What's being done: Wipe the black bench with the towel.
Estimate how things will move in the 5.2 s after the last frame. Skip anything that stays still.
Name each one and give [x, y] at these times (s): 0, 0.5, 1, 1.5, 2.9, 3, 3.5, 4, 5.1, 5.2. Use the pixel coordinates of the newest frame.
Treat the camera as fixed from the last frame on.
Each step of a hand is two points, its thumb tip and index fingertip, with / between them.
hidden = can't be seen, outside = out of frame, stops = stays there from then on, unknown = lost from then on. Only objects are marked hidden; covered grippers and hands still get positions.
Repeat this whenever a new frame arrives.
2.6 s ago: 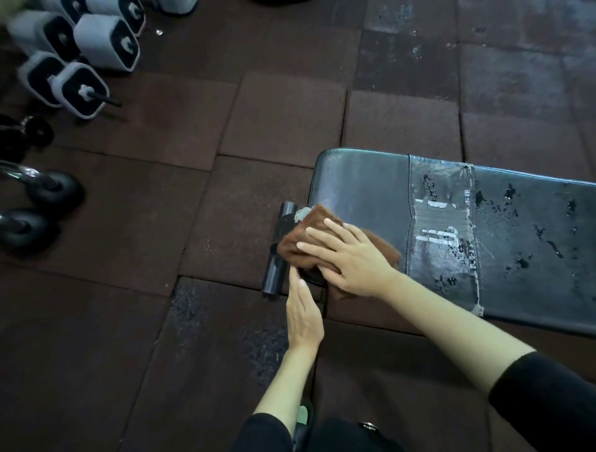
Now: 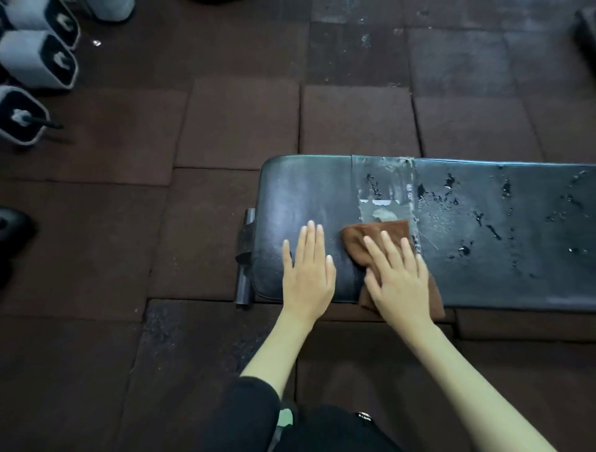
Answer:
brown towel: [391, 266] [398, 261] [448, 272] [405, 243] [414, 196] [430, 199] [458, 206] [443, 203] [464, 268] [500, 275]
left hand: [325, 256]/[314, 227] [338, 256]/[328, 227] [339, 255]/[329, 227] [341, 232]/[335, 213] [341, 204]/[328, 183] [361, 206]/[350, 183] [400, 216]/[389, 190] [400, 216]/[389, 192] [407, 249]/[397, 223] [416, 259]/[407, 231]
right hand: [371, 269]/[370, 238] [374, 256]/[385, 231] [427, 261]/[437, 238] [383, 231]/[390, 209] [397, 191]/[391, 171] [412, 193]/[407, 170] [438, 195]/[445, 173] [419, 197]/[424, 172] [441, 270]/[436, 240] [477, 274]/[473, 245]

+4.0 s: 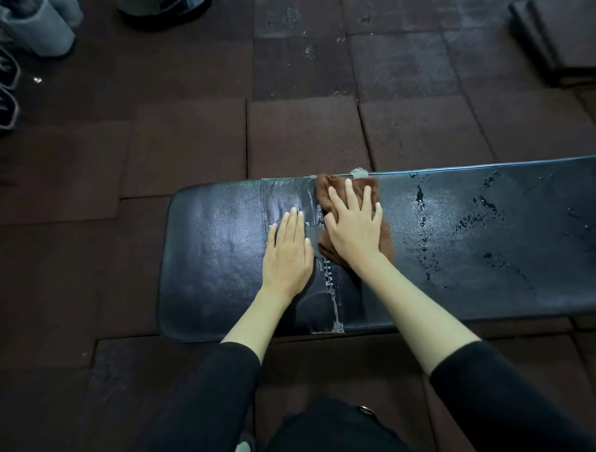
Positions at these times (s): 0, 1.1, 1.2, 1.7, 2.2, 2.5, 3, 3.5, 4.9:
brown towel: [354, 219] [375, 286] [412, 289] [415, 282] [452, 285] [554, 278] [531, 278] outside outside
left hand: [306, 238]/[298, 213] [314, 273]/[307, 245] [324, 282]/[318, 253] [331, 283]/[323, 254] [403, 286]/[393, 255] [465, 287]/[451, 256] [471, 284]/[456, 254] [525, 277]/[509, 249] outside/[586, 253]
right hand: [328, 215]/[333, 189] [352, 290]/[349, 259] [389, 290]/[387, 259] [382, 272]/[390, 243] [430, 286]/[417, 262] [531, 274]/[517, 247] [494, 278]/[488, 256] [578, 259]/[573, 240] outside/[592, 260]

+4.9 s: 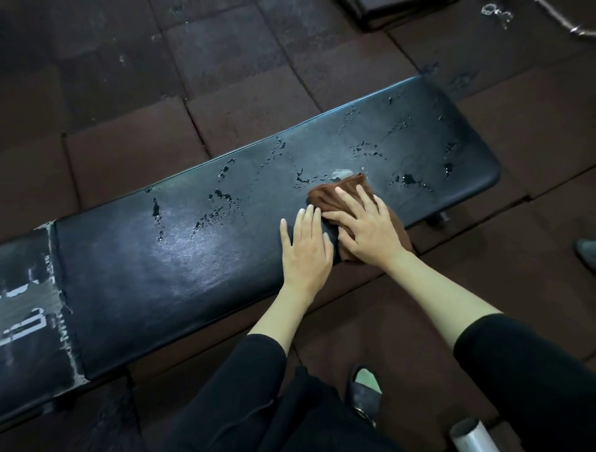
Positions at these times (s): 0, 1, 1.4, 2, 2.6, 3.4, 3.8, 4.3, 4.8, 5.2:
brown towel: [357, 217] [436, 190] [482, 163] [438, 172] [468, 162] [433, 114] [453, 119] [403, 117] [445, 113] [378, 121]
left hand: [322, 235]/[314, 214] [388, 199]/[376, 179] [403, 189]/[392, 168] [402, 192]/[391, 170] [401, 192]/[390, 170] [386, 176]/[376, 159] [367, 154]/[359, 141] [345, 145]/[337, 136] [344, 145]/[336, 136] [340, 144]/[333, 133]
right hand: [341, 230]/[328, 216] [422, 203]/[405, 192] [464, 161]/[455, 150] [421, 175]/[409, 166] [445, 161]/[446, 140] [413, 105]/[433, 81] [435, 112]/[447, 86] [384, 112]/[390, 88] [427, 109]/[438, 85] [357, 117]/[361, 96]

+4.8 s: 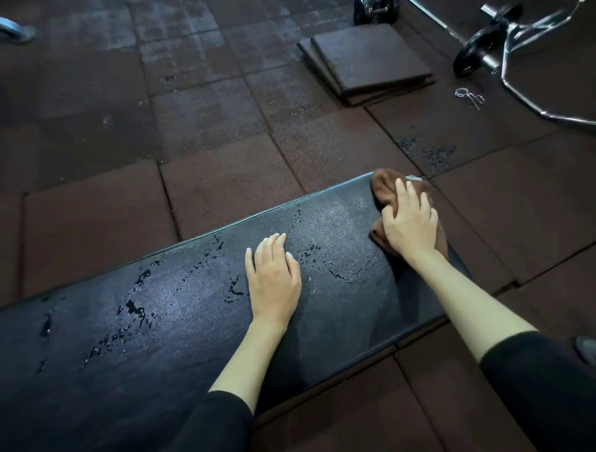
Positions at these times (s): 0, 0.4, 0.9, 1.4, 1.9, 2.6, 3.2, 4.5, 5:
brown towel: [407, 214] [332, 221] [389, 246] [305, 270] [352, 285] [268, 316] [263, 269] [150, 353] [136, 366]
left hand: [287, 253]/[282, 237] [281, 253]/[277, 236] [248, 294]/[244, 272] [234, 307]/[231, 283] [192, 355]/[191, 327] [171, 371]/[166, 343] [82, 395]/[76, 364] outside outside
right hand: [387, 209]/[399, 184] [306, 217]/[315, 191] [369, 244]/[374, 212] [281, 273]/[288, 240] [326, 278]/[336, 250] [246, 326]/[239, 291] [238, 265]/[251, 237] [109, 361]/[131, 323] [107, 385]/[104, 344]

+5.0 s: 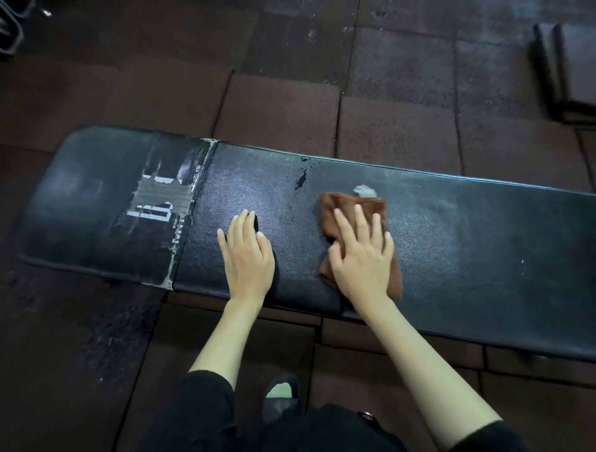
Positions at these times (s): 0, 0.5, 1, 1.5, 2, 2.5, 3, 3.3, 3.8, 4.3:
brown towel: [359, 244] [332, 183] [272, 219] [371, 245] [302, 238] [289, 222] [405, 210] [403, 238] [337, 295] [244, 268]
left hand: [256, 233]/[250, 213] [236, 229]/[230, 209] [225, 231]/[217, 207] [225, 231]/[220, 209] [225, 241]/[218, 221] [225, 239]/[221, 222] [304, 223]/[299, 203] [304, 225]/[299, 205] [271, 253]/[269, 230] [146, 238]/[151, 214]
right hand: [335, 245]/[338, 215] [309, 178]/[317, 153] [253, 231]/[242, 206] [348, 239]/[357, 212] [283, 247]/[276, 220] [267, 234]/[260, 207] [383, 206]/[388, 178] [378, 233]/[388, 204] [314, 298]/[308, 260] [216, 245]/[223, 201]

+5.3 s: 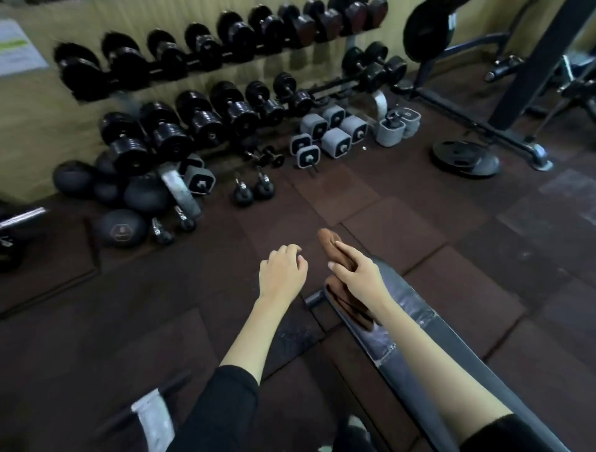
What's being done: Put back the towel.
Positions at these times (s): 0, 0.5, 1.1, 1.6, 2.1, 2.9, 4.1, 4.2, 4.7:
brown towel: [345, 279] [282, 228] [203, 194] [114, 170] [30, 166] outside outside outside outside
left hand: [299, 256]/[298, 248] [242, 225]/[238, 223] [165, 207]/[163, 209] [73, 186]/[71, 188] outside outside outside outside outside
right hand: [329, 263]/[334, 242] [264, 217]/[264, 200] [185, 190]/[178, 179] [93, 168]/[85, 159] [8, 167]/outside outside outside outside outside

